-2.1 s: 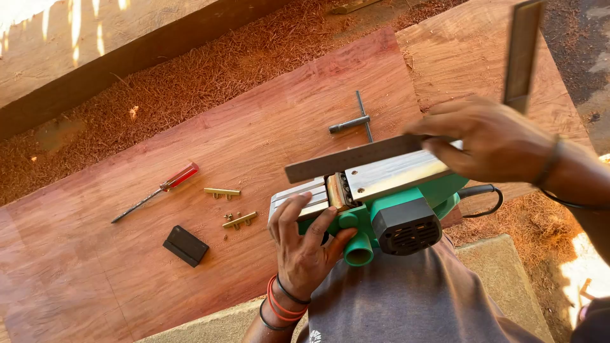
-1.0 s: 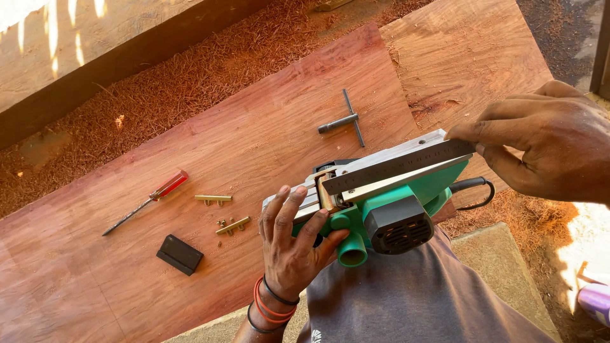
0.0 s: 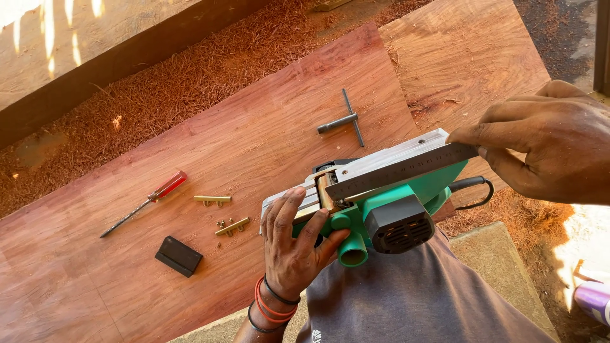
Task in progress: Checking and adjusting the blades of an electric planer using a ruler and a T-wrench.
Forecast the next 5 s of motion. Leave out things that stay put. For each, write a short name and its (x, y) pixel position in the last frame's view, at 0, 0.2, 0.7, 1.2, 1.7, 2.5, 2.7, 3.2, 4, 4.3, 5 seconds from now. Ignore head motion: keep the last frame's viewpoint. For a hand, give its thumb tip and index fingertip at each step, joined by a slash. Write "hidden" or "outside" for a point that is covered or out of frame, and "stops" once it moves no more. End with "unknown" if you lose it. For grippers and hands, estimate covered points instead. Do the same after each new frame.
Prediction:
steel try square ruler with black handle: (457, 152) (457, 152) (457, 151) (459, 152) (461, 153) (461, 153) (456, 139) (367, 136) (372, 139) stops
right hand: (492, 154)/(455, 138) (491, 153)/(455, 138) (488, 152)/(456, 138) (494, 153)/(456, 138) (496, 154)/(457, 139) (495, 154)/(459, 140) (481, 145)/(453, 127) (379, 134)/(359, 124) (384, 140)/(369, 128) stops

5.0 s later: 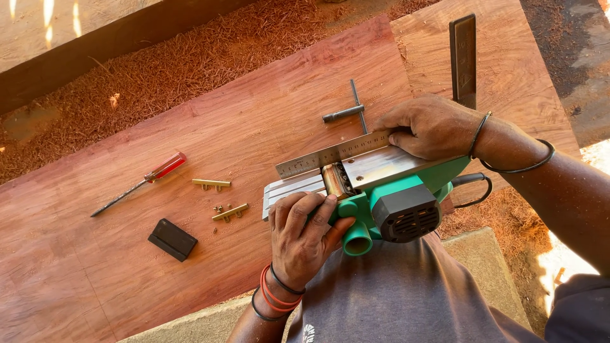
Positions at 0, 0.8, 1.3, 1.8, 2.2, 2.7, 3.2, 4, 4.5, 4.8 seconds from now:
left hand: (352, 223)/(335, 197) (352, 224)/(335, 198) (351, 223)/(334, 197) (351, 224)/(334, 198) (351, 228)/(334, 200) (350, 224)/(333, 198) (354, 227)/(314, 182) (362, 227)/(314, 159) (353, 225)/(333, 196) (351, 224)/(331, 193)

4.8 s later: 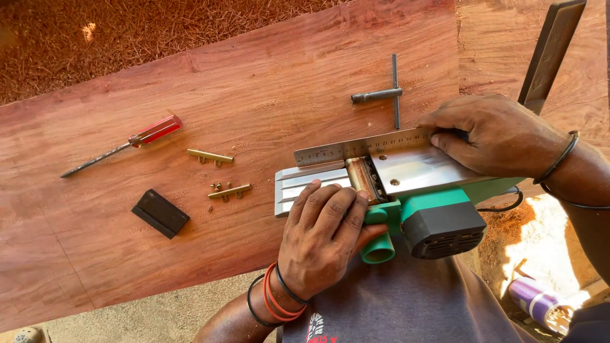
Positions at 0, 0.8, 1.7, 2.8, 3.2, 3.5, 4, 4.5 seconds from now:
right hand: (436, 141)/(423, 127) (435, 143)/(424, 128) (437, 139)/(422, 123) (433, 135)/(423, 119) (436, 135)/(422, 121) (435, 134)/(419, 117) stops

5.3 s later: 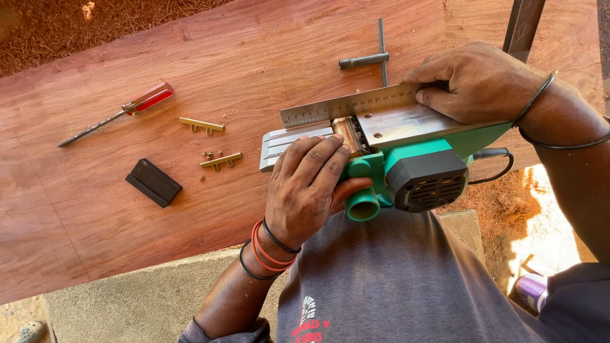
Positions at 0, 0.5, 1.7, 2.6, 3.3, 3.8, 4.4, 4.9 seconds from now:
steel try square ruler with black handle: (408, 94) (412, 94) (420, 116) (419, 116) (419, 116) (421, 116) stops
right hand: (423, 98)/(408, 83) (432, 99)/(416, 81) (442, 123)/(422, 101) (443, 123)/(423, 101) (442, 123)/(424, 101) (445, 122)/(425, 105) (442, 122)/(420, 103) (444, 122)/(419, 104)

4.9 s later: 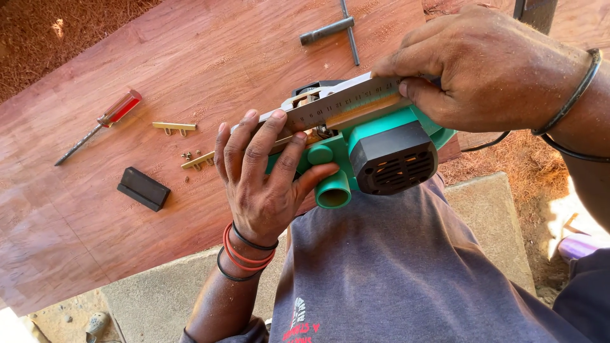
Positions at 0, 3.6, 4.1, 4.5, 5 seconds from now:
steel try square ruler with black handle: (389, 87) hidden hidden hidden outside
left hand: (333, 168)/(301, 138) (306, 180)/(317, 150) (317, 158)/(312, 149) (314, 153)/(309, 156) (320, 160)/(318, 151)

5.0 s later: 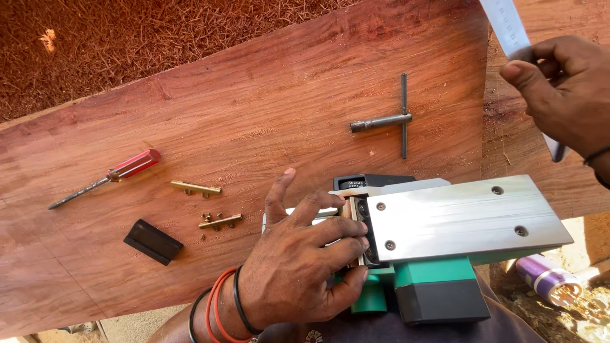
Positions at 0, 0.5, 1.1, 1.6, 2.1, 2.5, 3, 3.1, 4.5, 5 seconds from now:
steel try square ruler with black handle: (510, 29) (489, 36) (481, 46) (479, 49) (481, 50) (481, 49) (482, 49) (483, 49) (494, 45) (494, 45)
left hand: (362, 271)/(359, 257) (354, 297)/(345, 195) (354, 278)/(338, 197) (350, 276)/(327, 195) (351, 273)/(326, 194) (348, 273)/(329, 196) (348, 273)/(331, 197) (350, 273)/(331, 197) (352, 269)/(339, 193) (351, 267)/(338, 192)
right hand: (513, 73)/(523, 67) (486, 77)/(515, 61) (476, 79)/(506, 65) (475, 81)/(504, 69) (478, 82)/(502, 69) (476, 82)/(501, 70) (478, 82)/(502, 69) (479, 81)/(503, 70) (482, 101)/(501, 71) (382, 240)/(382, 219)

